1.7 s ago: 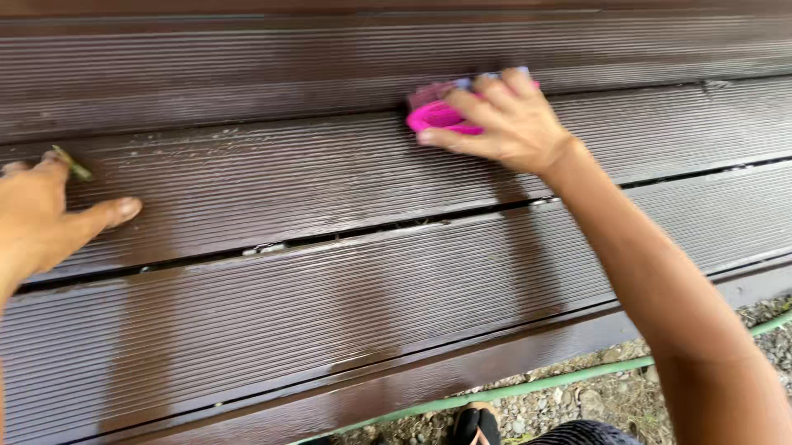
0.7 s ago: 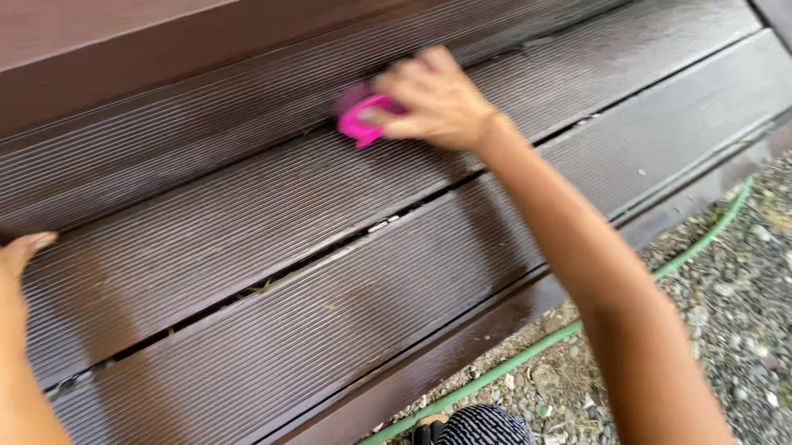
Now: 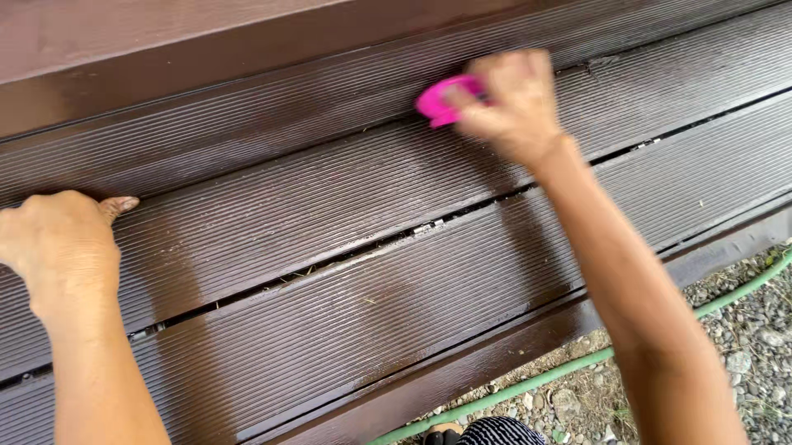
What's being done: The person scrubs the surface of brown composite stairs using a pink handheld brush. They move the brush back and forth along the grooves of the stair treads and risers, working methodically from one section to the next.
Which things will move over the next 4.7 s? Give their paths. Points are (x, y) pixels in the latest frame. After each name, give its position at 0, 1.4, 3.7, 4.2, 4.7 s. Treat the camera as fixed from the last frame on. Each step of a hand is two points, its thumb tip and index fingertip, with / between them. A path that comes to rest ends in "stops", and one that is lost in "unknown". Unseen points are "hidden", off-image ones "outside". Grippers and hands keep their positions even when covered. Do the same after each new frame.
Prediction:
pink scrub brush: (473, 93) (224, 157) (508, 93) (457, 109) (459, 105)
left hand: (125, 208)/(73, 247) (138, 219)/(122, 233) unknown
right hand: (444, 119)/(436, 101) (228, 177)/(204, 167) (544, 63)/(523, 74) (495, 91)/(478, 94) (500, 84)/(489, 93)

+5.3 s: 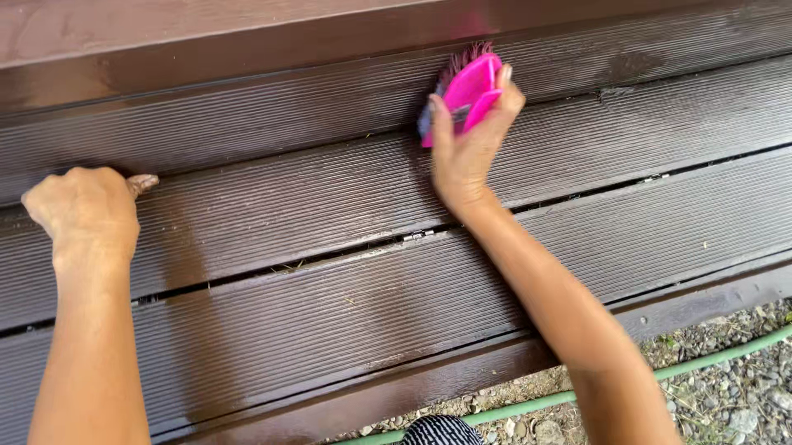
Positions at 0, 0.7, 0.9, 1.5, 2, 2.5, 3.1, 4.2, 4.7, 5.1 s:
pink scrub brush: (464, 95) (341, 100) (500, 78) (165, 127) outside outside (9, 196) outside outside outside
left hand: (126, 196)/(109, 213) (177, 166)/(141, 177) (190, 158)/(140, 169) (94, 165)/(80, 168) outside outside outside outside outside outside
right hand: (440, 101)/(508, 75) (318, 122)/(361, 85) (485, 69)/(556, 47) (168, 140)/(157, 107) outside outside (33, 222)/outside outside outside outside

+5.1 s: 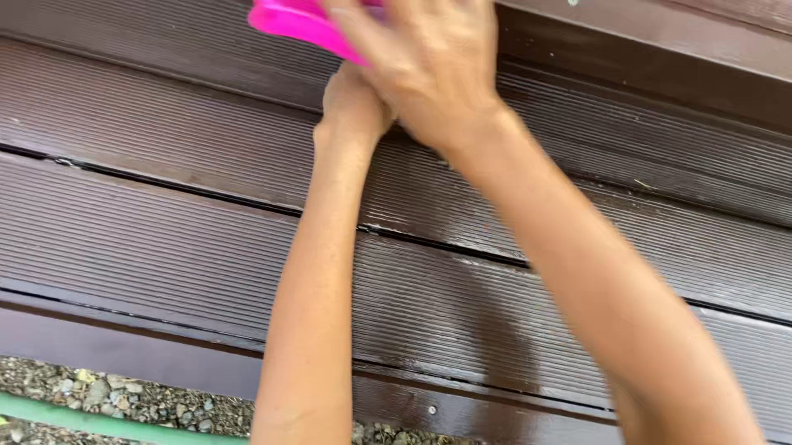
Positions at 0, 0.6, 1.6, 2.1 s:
pink scrub brush: (332, 20) (459, 55) (651, 107) (771, 144)
left hand: (410, 82)/(397, 84) (394, 97)/(376, 107) (494, 48)/(476, 60) (551, 62)/(526, 68)
right hand: (382, 30)/outside (477, 70)/(455, 35) (641, 147)/(681, 101) (722, 159)/outside

